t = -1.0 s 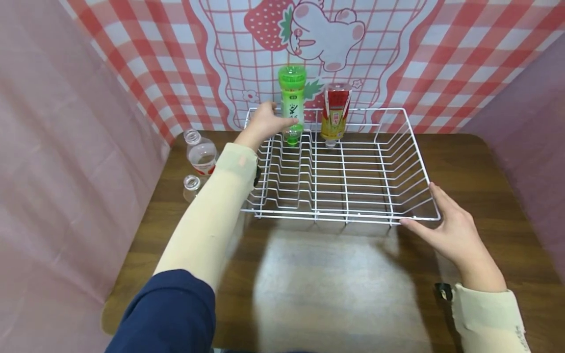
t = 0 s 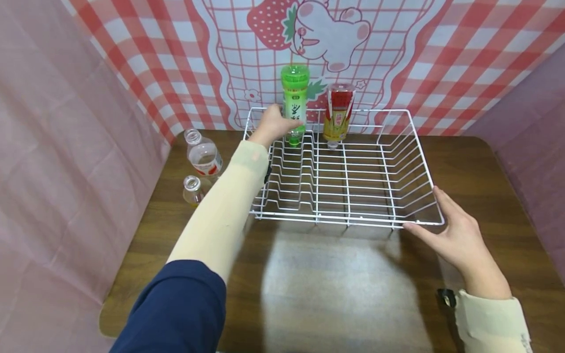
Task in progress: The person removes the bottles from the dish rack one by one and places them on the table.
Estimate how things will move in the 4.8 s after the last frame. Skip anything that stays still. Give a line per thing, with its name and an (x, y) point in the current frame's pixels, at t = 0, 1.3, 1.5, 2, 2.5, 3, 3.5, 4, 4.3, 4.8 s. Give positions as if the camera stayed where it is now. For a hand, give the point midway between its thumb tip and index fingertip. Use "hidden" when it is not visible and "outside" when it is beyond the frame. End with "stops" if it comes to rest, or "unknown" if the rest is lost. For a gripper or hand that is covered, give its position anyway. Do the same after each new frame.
green tea plastic bottle: (295, 105) (295, 104) (295, 103) (296, 100) (295, 96) (295, 95) (297, 96) (300, 99) (301, 102) (310, 104)

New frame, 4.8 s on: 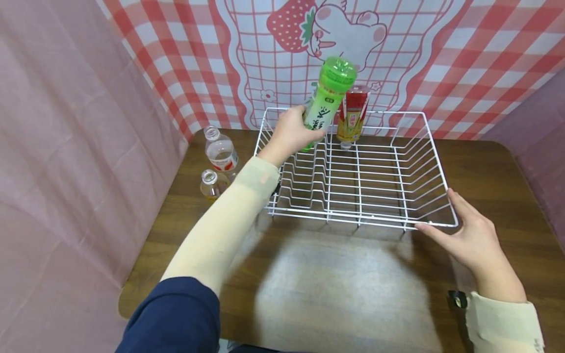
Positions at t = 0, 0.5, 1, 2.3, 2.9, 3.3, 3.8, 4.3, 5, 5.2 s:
green tea plastic bottle: (325, 104) (335, 109) (340, 117) (347, 136) (349, 141) (353, 145) (356, 151) (359, 155) (363, 161) (365, 163)
left hand: (324, 125) (330, 129) (332, 137) (333, 152) (333, 155) (336, 157) (339, 162) (342, 166) (344, 169) (345, 170)

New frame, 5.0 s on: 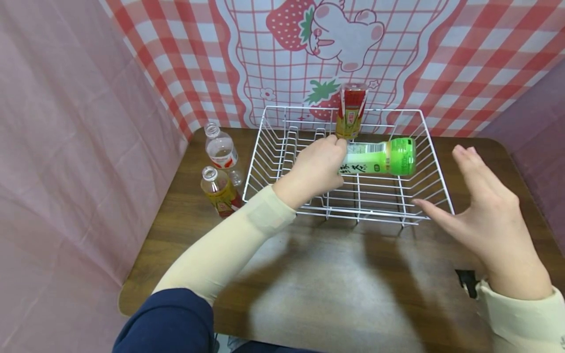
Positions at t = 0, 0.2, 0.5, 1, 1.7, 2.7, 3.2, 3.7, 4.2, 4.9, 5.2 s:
green tea plastic bottle: (362, 158) (364, 160) (366, 163) (369, 167) (374, 173) (376, 179) (377, 179) (381, 177) (391, 173) (404, 171) (409, 170)
left hand: (343, 166) (344, 167) (345, 168) (346, 171) (352, 176) (361, 176) (363, 175) (371, 170) (367, 162) (358, 157) (352, 158)
right hand: (439, 176) (437, 176) (429, 176) (412, 174) (397, 178) (389, 180) (392, 182) (399, 180) (409, 178) (423, 179) (427, 179)

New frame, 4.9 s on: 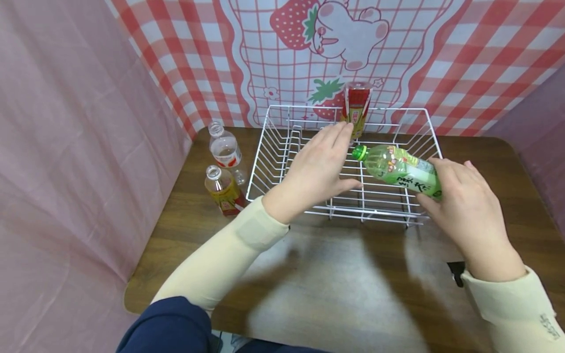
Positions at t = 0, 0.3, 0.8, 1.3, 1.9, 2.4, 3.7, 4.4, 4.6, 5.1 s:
green tea plastic bottle: (409, 171) (414, 169) (420, 166) (430, 165) (447, 156) (458, 153) (482, 157) (485, 160) (483, 162) (478, 164)
left hand: (362, 156) (356, 157) (347, 158) (342, 161) (333, 162) (327, 162) (318, 164) (314, 165) stops
right hand: (429, 178) (432, 178) (437, 177) (447, 177) (462, 169) (468, 164) (484, 166) (484, 165) (484, 167) (479, 170)

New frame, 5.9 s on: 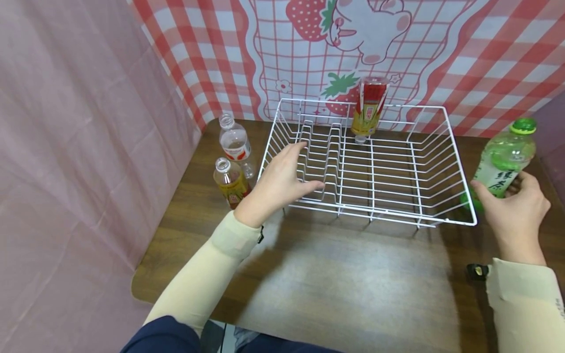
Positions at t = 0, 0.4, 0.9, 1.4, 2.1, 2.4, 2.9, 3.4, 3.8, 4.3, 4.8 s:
right hand: (496, 176) (495, 177) (494, 179) (494, 179) (488, 182) (486, 182) (485, 183) (487, 181) (495, 176) (512, 171) (522, 169)

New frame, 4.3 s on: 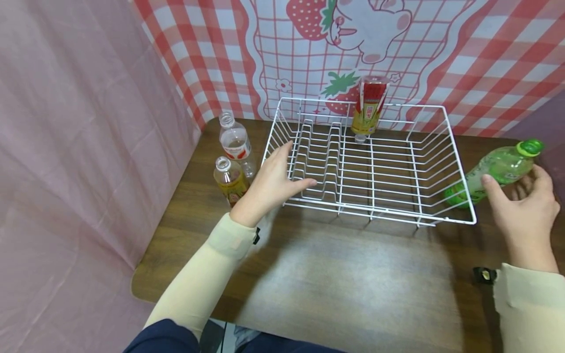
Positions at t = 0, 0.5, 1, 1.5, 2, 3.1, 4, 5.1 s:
left hand: (308, 160) (309, 159) (312, 157) (313, 156) (316, 155) (325, 150) (330, 144) (356, 125)
right hand: (512, 170) (521, 168) (535, 169) (518, 172) (493, 183) (457, 198) (453, 199) (454, 201)

